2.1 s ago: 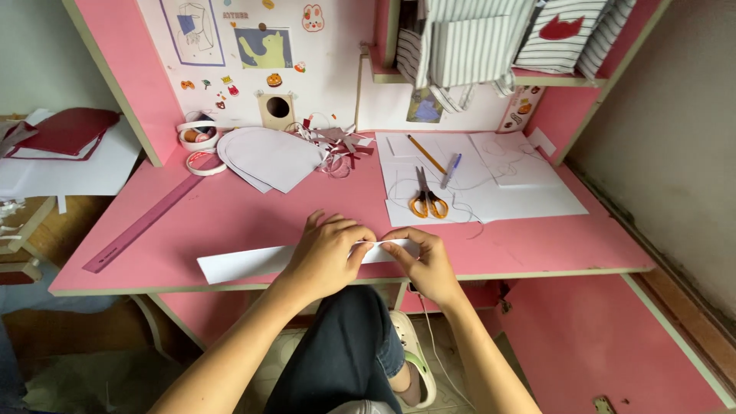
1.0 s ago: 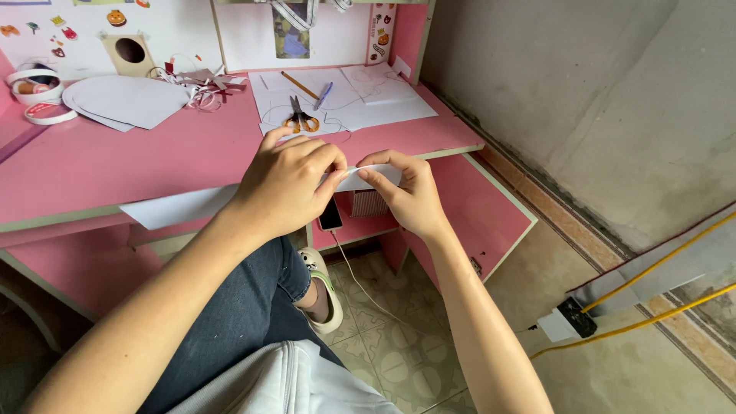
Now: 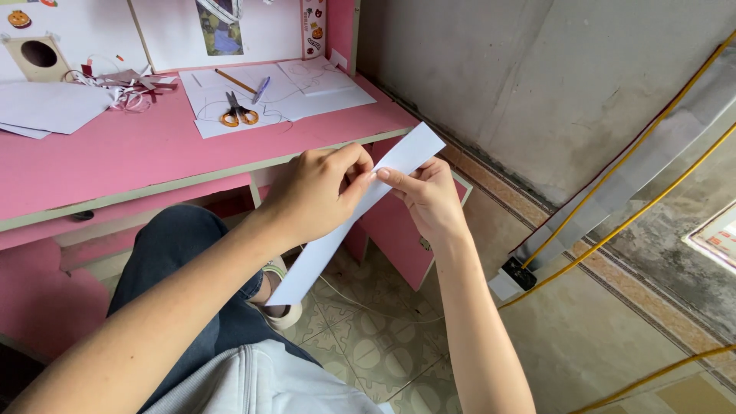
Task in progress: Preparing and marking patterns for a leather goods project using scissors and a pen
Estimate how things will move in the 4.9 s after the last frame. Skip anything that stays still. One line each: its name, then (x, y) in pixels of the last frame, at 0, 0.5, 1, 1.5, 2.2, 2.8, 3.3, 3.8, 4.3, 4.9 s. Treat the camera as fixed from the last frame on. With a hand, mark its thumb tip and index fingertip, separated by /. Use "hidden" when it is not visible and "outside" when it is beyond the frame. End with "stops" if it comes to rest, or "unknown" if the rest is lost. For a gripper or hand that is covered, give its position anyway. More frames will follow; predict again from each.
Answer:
white paper strip: (351, 216) (403, 181) (388, 186) (314, 169) (77, 152) (65, 140) (78, 147) (48, 148) (51, 150) (59, 152)
needle with dark thread: (266, 110) (266, 110) (266, 110) (266, 110) (266, 110) (266, 110) (266, 110) (266, 110) (278, 104) (176, 98)
left hand: (367, 177)/(364, 178) (348, 201)/(351, 206) (335, 202)/(340, 208) (227, 179)/(235, 178) outside outside (26, 127)/(20, 111) (92, 120)/(87, 126) (100, 122)/(99, 128) (102, 130)/(100, 132)
right hand: (377, 172)/(384, 155) (470, 139)/(482, 138) (446, 141)/(465, 136) (368, 139)/(384, 141) (176, 131)/(179, 120) (168, 127)/(166, 116) (169, 131)/(169, 125) (240, 103)/(241, 98) (281, 110)/(290, 115) (171, 102)/(169, 98)

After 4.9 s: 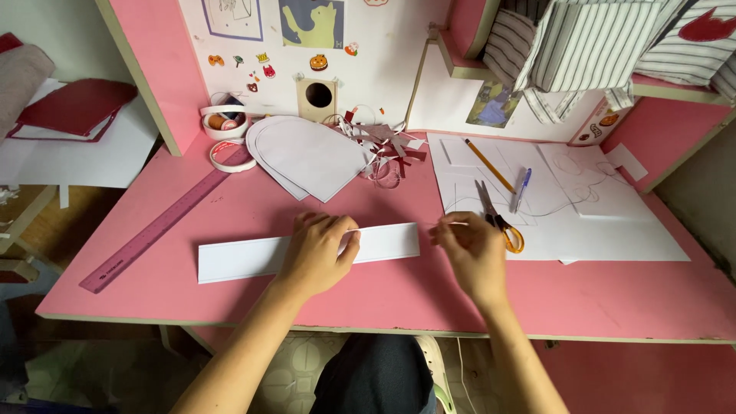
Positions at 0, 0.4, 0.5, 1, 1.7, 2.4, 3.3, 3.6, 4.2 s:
white paper strip: (311, 252) (315, 253) (314, 254) (315, 254) (318, 255) (303, 254) (315, 256) (318, 254) (333, 244)
needle with dark thread: (449, 224) (373, 241) (373, 239) (375, 239) (375, 242) (434, 241) (572, 245) stops
left hand: (356, 236)/(353, 236) (357, 235)/(356, 231) (357, 234)/(357, 231) (359, 236)/(359, 232) (366, 241)/(366, 238) (352, 231)/(351, 225) (361, 238)/(359, 239) (361, 240)/(359, 240) (248, 243)/(248, 226)
right hand: (441, 229)/(438, 219) (379, 251)/(376, 245) (383, 249)/(379, 245) (385, 253)/(384, 255) (378, 249)/(379, 251) (450, 239)/(448, 238) (530, 225)/(539, 215) (406, 246)/(410, 251) (430, 242)/(426, 234)

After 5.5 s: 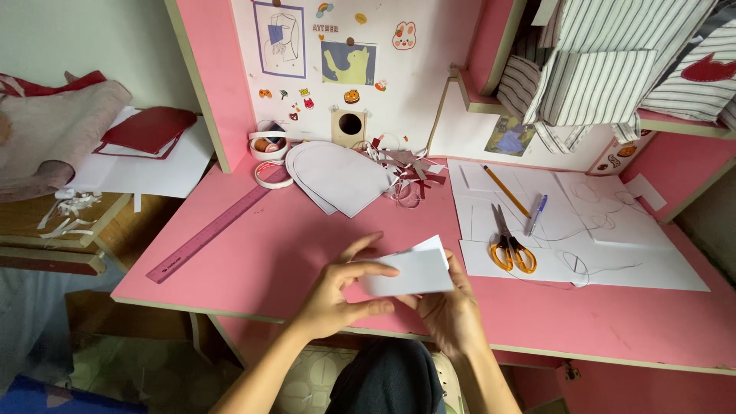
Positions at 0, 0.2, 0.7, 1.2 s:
white paper strip: (407, 271) (399, 271) (362, 246) (375, 272)
left hand: (388, 301)/(394, 274) (379, 292)/(381, 261) (352, 267)/(346, 234) (361, 264)/(366, 267)
right hand: (430, 273)/(430, 258) (440, 282)/(434, 250) (463, 258)/(463, 237) (440, 258)/(435, 245)

